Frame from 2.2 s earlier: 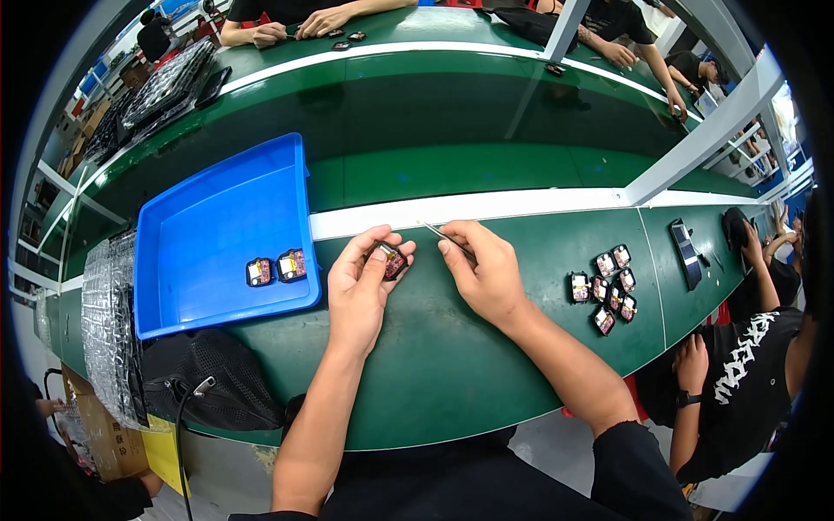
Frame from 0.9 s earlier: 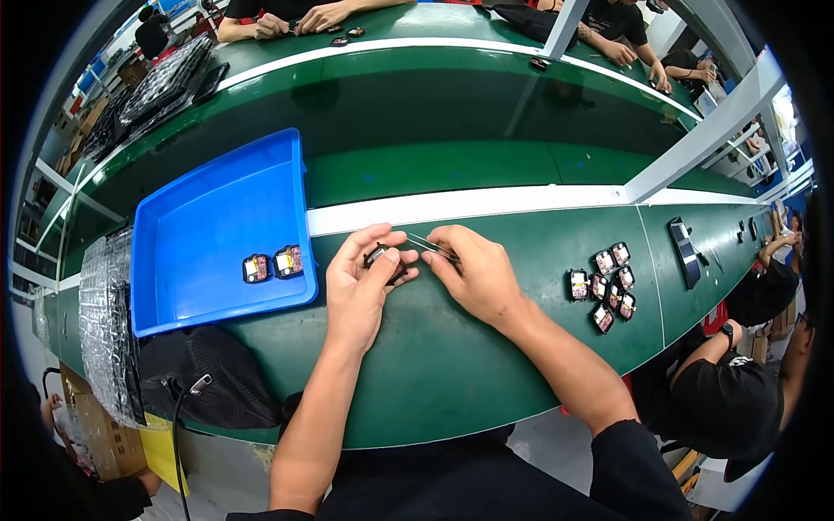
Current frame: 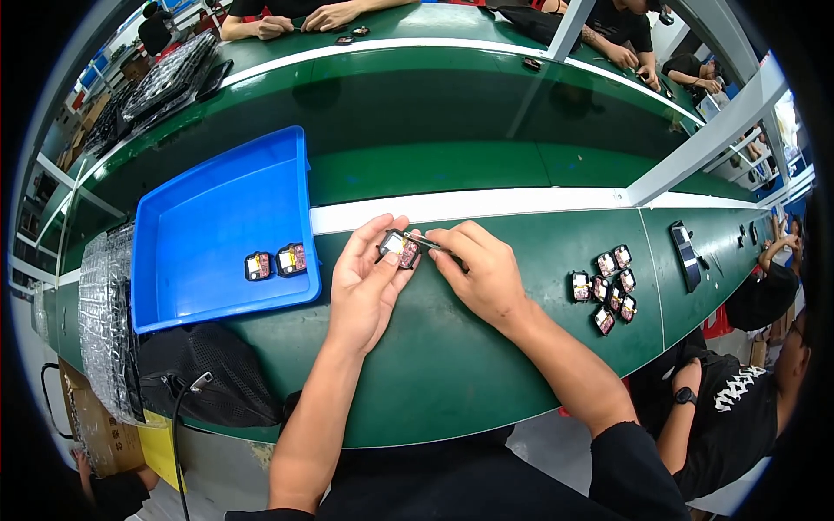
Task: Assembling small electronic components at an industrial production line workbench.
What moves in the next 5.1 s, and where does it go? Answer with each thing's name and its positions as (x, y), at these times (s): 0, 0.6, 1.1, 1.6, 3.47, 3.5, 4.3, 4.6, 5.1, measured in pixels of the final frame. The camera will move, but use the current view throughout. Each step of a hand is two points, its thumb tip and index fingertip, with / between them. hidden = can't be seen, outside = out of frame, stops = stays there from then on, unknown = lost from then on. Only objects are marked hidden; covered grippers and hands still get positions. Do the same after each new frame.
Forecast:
metal tweezers: (427, 244) (422, 243) (422, 244) (420, 242) (418, 247) (420, 247) (451, 242) (476, 218) (546, 322)
small black electronic module: (399, 250) (402, 248) (404, 247) (402, 247) (401, 251) (403, 251) (370, 250) (256, 236) (263, 230)
left hand: (396, 253)/(388, 216) (409, 255)/(392, 219) (413, 258)/(397, 223) (414, 260)/(397, 224) (409, 257)/(393, 223) (410, 257)/(394, 223) (378, 271)/(354, 229) (270, 243)/(260, 224) (261, 240)/(251, 227)
right hand: (436, 253)/(433, 236) (436, 255)/(432, 239) (437, 255)/(432, 241) (437, 255)/(431, 240) (435, 257)/(429, 245) (435, 258)/(430, 246) (443, 247)/(443, 232) (485, 236)/(485, 213) (542, 327)/(559, 306)

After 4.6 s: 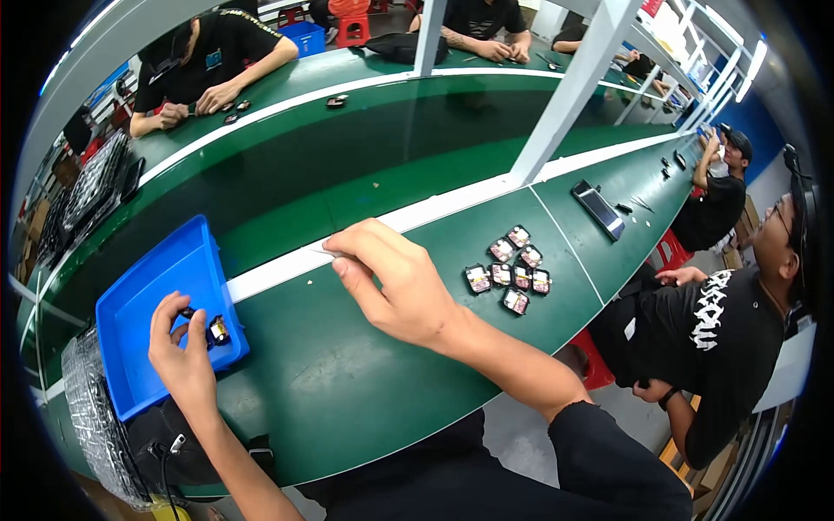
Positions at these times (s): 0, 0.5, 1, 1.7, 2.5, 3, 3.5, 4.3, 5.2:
metal tweezers: (332, 254) (460, 322) (410, 311) (362, 269) (331, 268) stops
small black electronic module: (477, 279) (467, 286) (389, 300) (310, 270) (315, 274) stops
left hand: (200, 317)/(188, 304) (193, 317)/(183, 308) (349, 281)/(348, 266) (315, 272)/(308, 259) (311, 275)/(309, 256) (315, 276)/(310, 255) stops
right hand: (345, 265)/(338, 248) (458, 327)/(468, 304) (400, 314)/(405, 303) (340, 286)/(352, 261) (345, 275)/(334, 253) (346, 275)/(338, 258) stops

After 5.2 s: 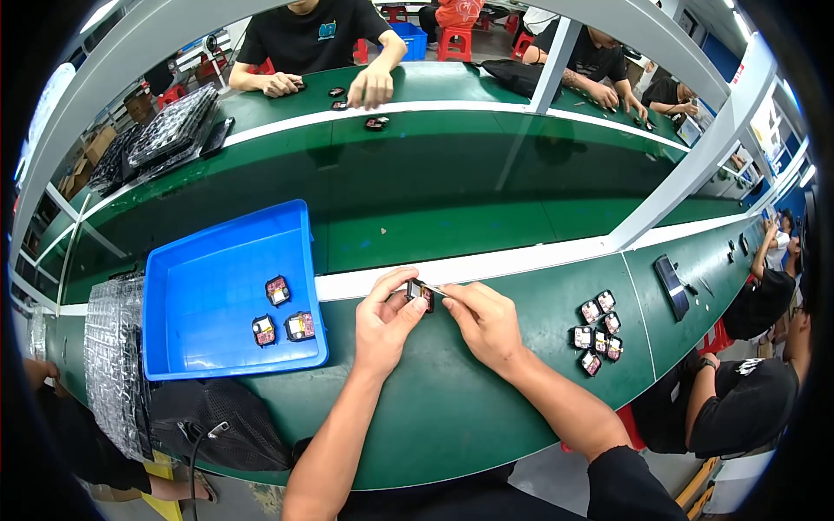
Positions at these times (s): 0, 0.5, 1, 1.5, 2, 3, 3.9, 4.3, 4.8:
metal tweezers: (434, 289) (434, 290) (448, 294) (465, 285) (461, 278) hidden hidden hidden hidden
small black electronic module: (420, 294) (422, 294) (420, 291) (385, 286) (275, 288) (295, 297) stops
small black electronic module: (589, 311) (589, 311) (589, 311) (589, 311) (589, 311) (491, 309) (410, 324) (395, 300) (412, 298)
small black electronic module: (606, 301) (606, 301) (606, 301) (606, 301) (606, 301) (521, 290) (428, 294) stops
small black electronic module: (614, 348) (614, 348) (614, 348) (614, 348) (614, 348) (568, 335) (527, 324) (504, 318) (504, 318)
small black electronic module: (590, 363) (590, 363) (590, 363) (590, 363) (590, 363) (516, 364) (472, 374) stops
left hand: (421, 301)/(415, 272) (425, 304)/(415, 273) (430, 305)/(415, 273) (399, 307)/(376, 268) (285, 300)/(269, 283) (420, 313)/(423, 298) (417, 339)/(411, 303) (409, 308)/(401, 295) (403, 304)/(406, 278)
right hand: (448, 300)/(445, 286) (447, 300)/(444, 286) (449, 300)/(447, 285) (453, 288)/(452, 275) (461, 281)/(460, 268) (499, 323)/(498, 310) (503, 301)/(496, 308) (437, 281)/(437, 281) (429, 296)/(426, 283)

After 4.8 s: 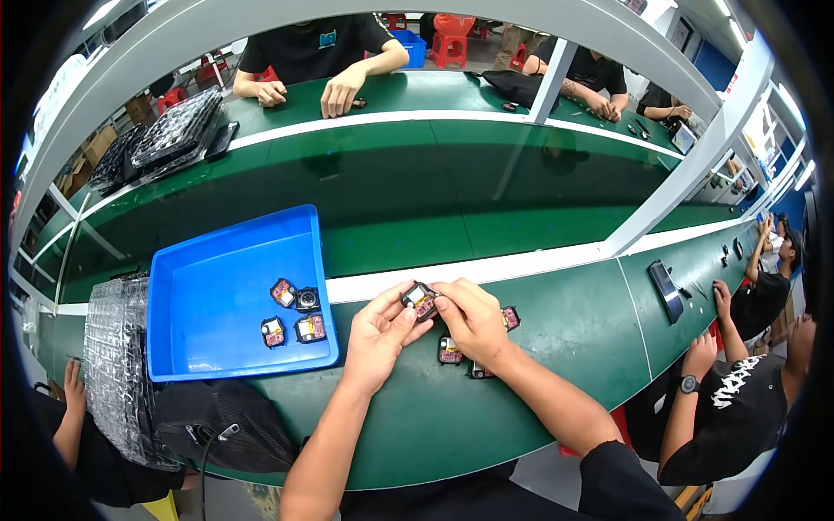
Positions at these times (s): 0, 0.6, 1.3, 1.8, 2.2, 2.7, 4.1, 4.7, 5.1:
small black electronic module: (420, 301) (420, 300) (406, 301) stops
left hand: (412, 307)/(414, 283) (427, 322)/(405, 281) (420, 322)/(404, 283) (406, 308)/(401, 282) (406, 308)/(400, 281) (410, 311)/(403, 281) (415, 311)/(402, 286) (405, 305)/(399, 282) (406, 307)/(399, 281)

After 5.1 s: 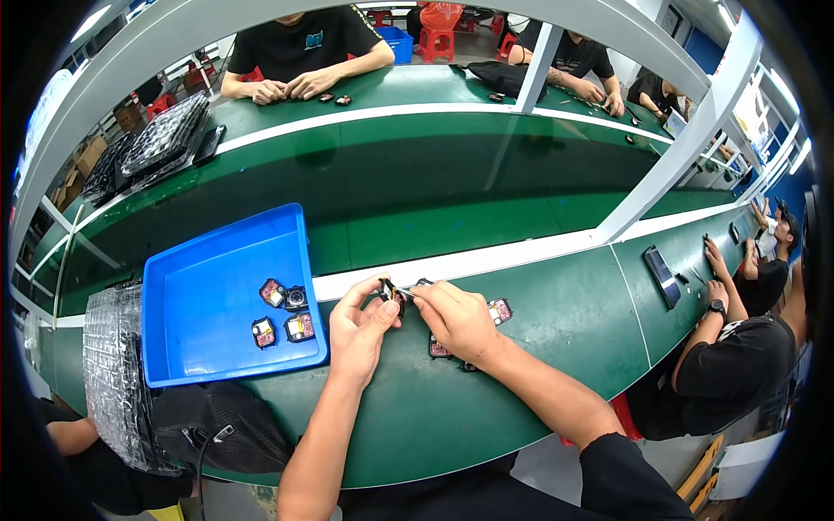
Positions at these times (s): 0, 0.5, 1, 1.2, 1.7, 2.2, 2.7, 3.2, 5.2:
metal tweezers: (408, 293) (408, 293) (408, 293) (407, 293) (409, 292) (424, 291) (421, 299) (428, 312) (414, 298)
small black electronic module: (391, 294) (392, 295) (395, 297) (395, 296) (390, 292) (326, 280) (286, 303) (277, 313) (277, 313)
small black electronic module: (424, 283) (424, 283) (424, 283) (424, 283) (423, 288) (422, 294) (422, 292) (413, 295) (390, 297)
left hand: (394, 302)/(386, 275) (397, 306)/(386, 274) (398, 305)/(386, 278) (399, 306)/(387, 278) (403, 310)/(385, 273) (345, 291)/(308, 263) (299, 293)/(288, 293) (340, 289)/(341, 281) (389, 304)/(381, 273)
right hand: (418, 303)/(415, 290) (420, 301)/(417, 291) (418, 303)/(414, 289) (418, 305)/(413, 291) (419, 301)/(417, 289) (418, 303)/(428, 276) (418, 308)/(426, 276) (408, 318)/(419, 273) (416, 306)/(417, 290)

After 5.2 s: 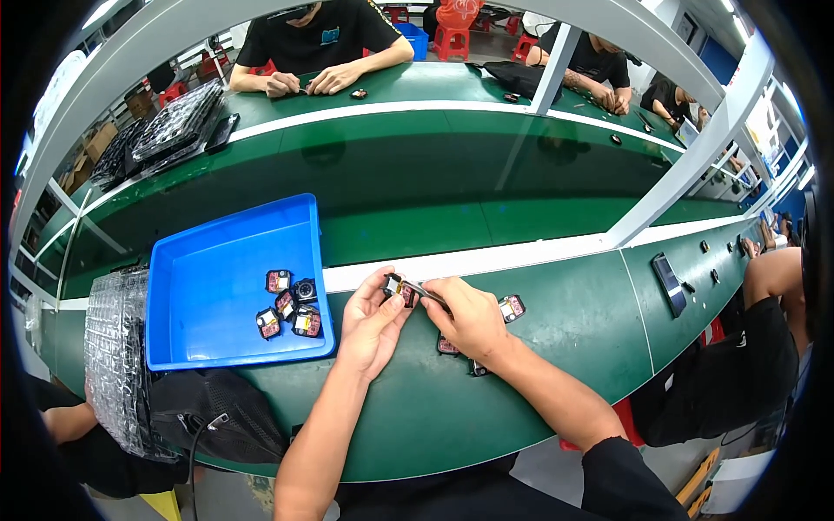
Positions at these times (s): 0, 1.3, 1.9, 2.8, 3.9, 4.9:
metal tweezers: (425, 293) (421, 290) (421, 290) (420, 290) (436, 310) (440, 292)
small black electronic module: (400, 290) (403, 291) (402, 292) (403, 292) (349, 284) (302, 288)
small black electronic module: (447, 344) (447, 344) (447, 344) (447, 344) (447, 344) (424, 320)
left hand: (399, 298)/(392, 267) (402, 299)/(397, 268) (401, 297)/(397, 268) (400, 295)/(397, 269) (365, 285)/(351, 267) (406, 320)/(416, 314)
right hand: (426, 301)/(428, 285) (430, 298)/(431, 289) (430, 298)/(431, 290) (429, 302)/(429, 292) (446, 319)/(445, 309) (437, 302)/(441, 290)

